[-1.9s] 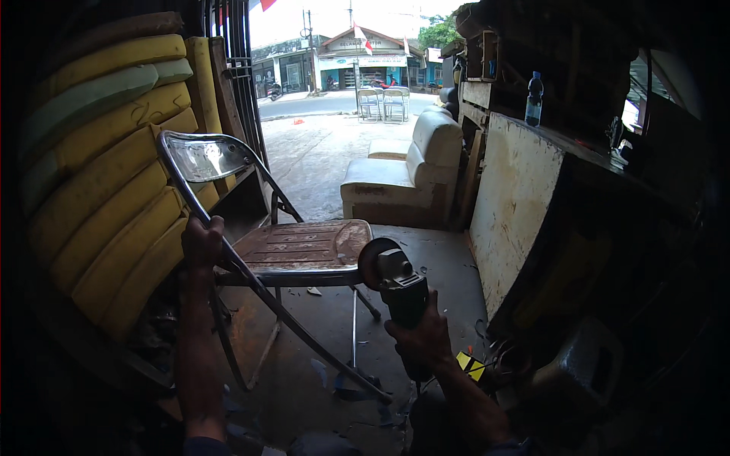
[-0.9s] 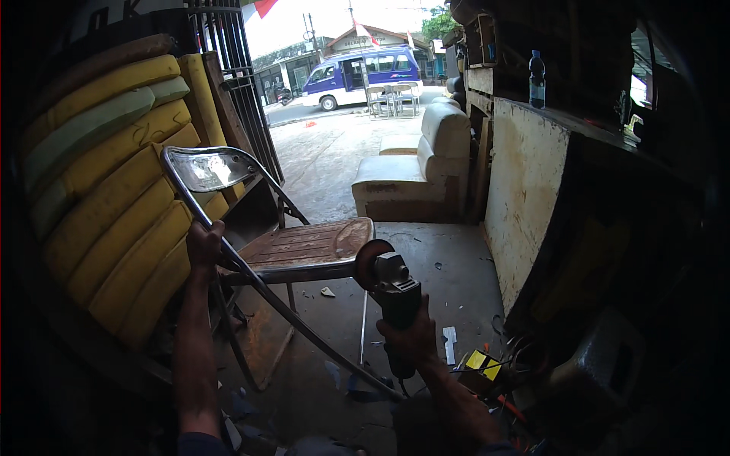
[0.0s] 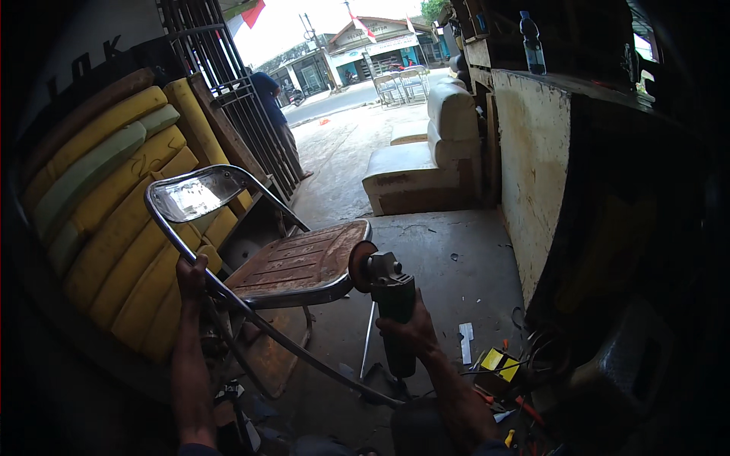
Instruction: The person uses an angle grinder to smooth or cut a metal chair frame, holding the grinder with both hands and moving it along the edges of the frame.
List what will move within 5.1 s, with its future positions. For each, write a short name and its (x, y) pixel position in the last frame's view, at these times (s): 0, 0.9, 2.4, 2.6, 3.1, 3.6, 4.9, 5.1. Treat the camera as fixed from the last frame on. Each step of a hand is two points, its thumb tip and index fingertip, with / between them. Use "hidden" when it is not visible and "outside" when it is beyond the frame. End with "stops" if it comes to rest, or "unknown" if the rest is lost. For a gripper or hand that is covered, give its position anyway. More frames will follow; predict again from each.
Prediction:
rusty metal folding chair: (291, 264) (289, 284) (282, 296) stops
green angle grinder: (391, 294) (380, 292) (389, 346) (384, 380) (381, 387) (383, 381) (397, 332) (398, 324)
left hand: (202, 254)/(197, 259) (199, 288)/(194, 293) (185, 317)/(184, 321) (184, 315)/(183, 320) (179, 319)/(179, 323) (197, 331)/(180, 321) stops
right hand: (383, 320)/(400, 294) (414, 309)/(411, 273) (384, 367)/(393, 342) (382, 406)/(389, 370) (378, 412)/(388, 380) (380, 409)/(389, 379) (394, 345)/(392, 331) (396, 338)/(393, 325)

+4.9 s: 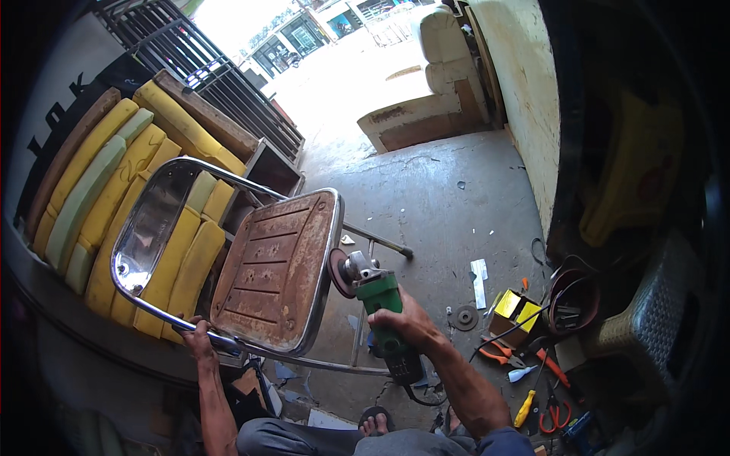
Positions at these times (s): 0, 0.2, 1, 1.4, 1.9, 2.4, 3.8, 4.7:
rusty metal folding chair: (269, 269) (272, 267) (269, 269) (274, 269) (278, 277) (296, 267) (258, 276) (257, 274)
green angle grinder: (379, 296) (381, 286) (378, 262) (382, 275) (399, 240) (445, 265) (353, 333) (349, 327)
left hand: (202, 322)/(181, 311) (205, 321)/(183, 309) (205, 323)/(184, 311) (208, 322)/(187, 309) (208, 324)/(188, 309) (204, 278)/(193, 257) (247, 354)/(245, 335) (259, 357)/(246, 336)
right hand: (371, 314)/(378, 293) (374, 305)/(380, 286) (368, 281)/(378, 265) (373, 299)/(387, 272) (393, 267)/(411, 236) (433, 292)/(447, 267) (351, 359)/(359, 323) (349, 355)/(355, 316)

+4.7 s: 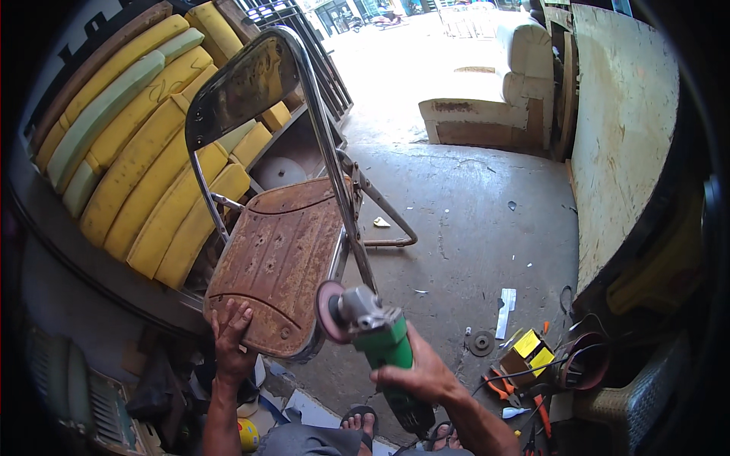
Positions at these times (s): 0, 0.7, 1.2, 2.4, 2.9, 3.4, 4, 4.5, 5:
green angle grinder: (380, 339) (371, 345) (355, 384) (355, 391) (347, 387) (344, 378) (369, 383) (375, 375) (378, 362)
left hand: (260, 337)/(251, 312) (245, 451)/(218, 427) (238, 351)/(264, 347) (243, 353)/(274, 347) (243, 350)/(272, 346) (249, 356)/(276, 345) (247, 357)/(271, 346) (246, 351)/(269, 345) (248, 351)/(270, 345)
right hand: (375, 372)/(386, 327) (377, 385)/(392, 333) (367, 410)/(378, 372) (368, 414)/(377, 382) (364, 413)/(370, 379) (369, 413)/(374, 359) (358, 415)/(382, 374) (367, 405)/(381, 359) (369, 396)/(383, 348)

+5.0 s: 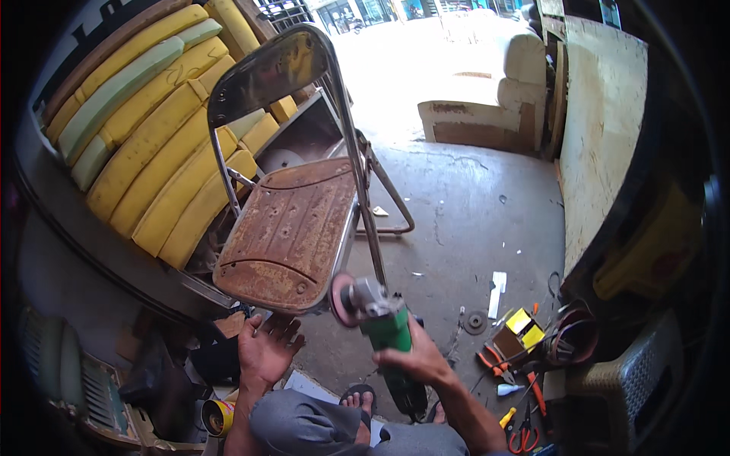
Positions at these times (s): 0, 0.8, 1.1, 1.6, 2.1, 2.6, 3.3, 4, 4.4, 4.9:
rusty metal folding chair: (292, 223) (292, 223) (292, 223) (292, 223) (292, 223) (292, 223) (292, 223) (292, 223) (292, 223) (310, 224)
green angle grinder: (384, 325) (418, 335) (402, 270) (393, 286) (384, 281) (395, 289) (411, 268) (401, 333) (387, 339) (388, 334)
left hand: (257, 318)/(279, 313) (270, 353)/(288, 343) (294, 404)/(296, 378) (317, 415)/(324, 389) (318, 426)/(332, 406) (297, 426)/(307, 409) (300, 423)/(313, 407) (290, 427)/(303, 414) (278, 416)/(292, 404) (220, 292)/(240, 282)
right hand: (377, 355)/(387, 314) (406, 352)/(426, 334) (397, 303)/(422, 267) (408, 321)/(411, 277) (402, 305)/(401, 269) (416, 309)/(410, 274) (435, 294)/(426, 257) (414, 358)/(417, 323) (382, 360)/(406, 333) (377, 355)/(407, 331)

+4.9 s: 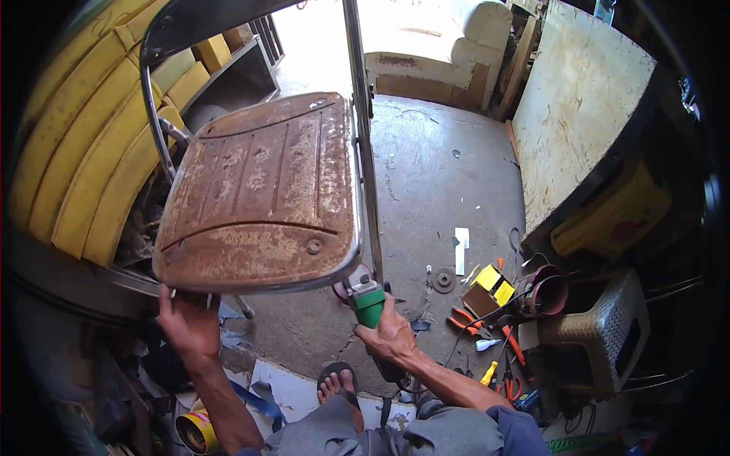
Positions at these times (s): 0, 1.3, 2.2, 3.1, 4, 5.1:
rusty metal folding chair: (262, 178) (292, 183) (303, 150) (317, 129) (306, 143) (300, 148)
green angle grinder: (366, 301) (460, 239) (432, 263) (421, 269) (436, 261) (455, 236)
left hand: (159, 286)/(180, 266) (199, 320)/(275, 239) (176, 277)/(243, 223) (176, 251)/(232, 207) (189, 291)/(255, 224) (202, 294)/(257, 227)
right hand: (360, 328)/(385, 295) (413, 220)/(434, 216) (420, 283)/(445, 270) (419, 273)/(414, 270) (462, 275)/(451, 247) (483, 250)/(461, 224)

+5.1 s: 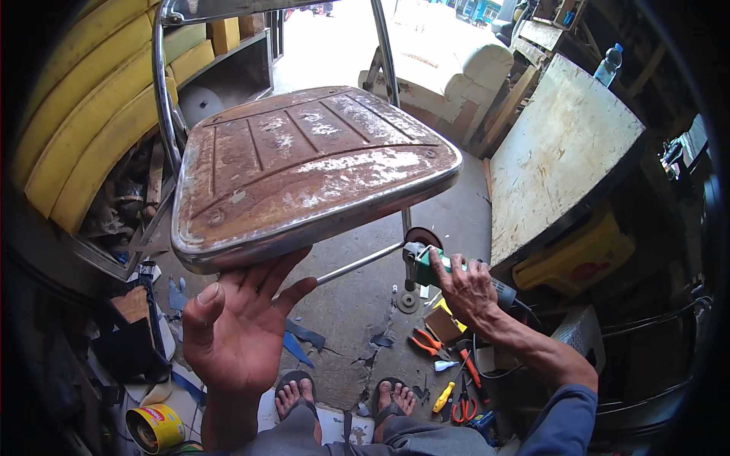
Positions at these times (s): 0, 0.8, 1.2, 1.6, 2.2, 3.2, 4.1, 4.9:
rusty metal folding chair: (306, 157) (312, 155) (314, 156) (314, 157) (313, 157) (358, 180) stops
green angle grinder: (428, 263) (408, 286) (395, 279) (394, 279) (429, 284) (341, 290) (339, 297) (329, 278)
left hand: (197, 292)/(253, 228) (199, 293)/(260, 229) (201, 296)/(262, 232) (208, 301)/(268, 234) (213, 305)/(264, 237) (401, 295)/(413, 279) (407, 279)/(450, 292) (462, 407)/(471, 394)
right hand: (453, 280)/(435, 253) (430, 301)/(420, 271) (411, 293)/(408, 265) (412, 294)/(411, 266) (434, 310)/(448, 268) (361, 314)/(379, 271) (352, 322)/(361, 292) (348, 296)/(348, 278)

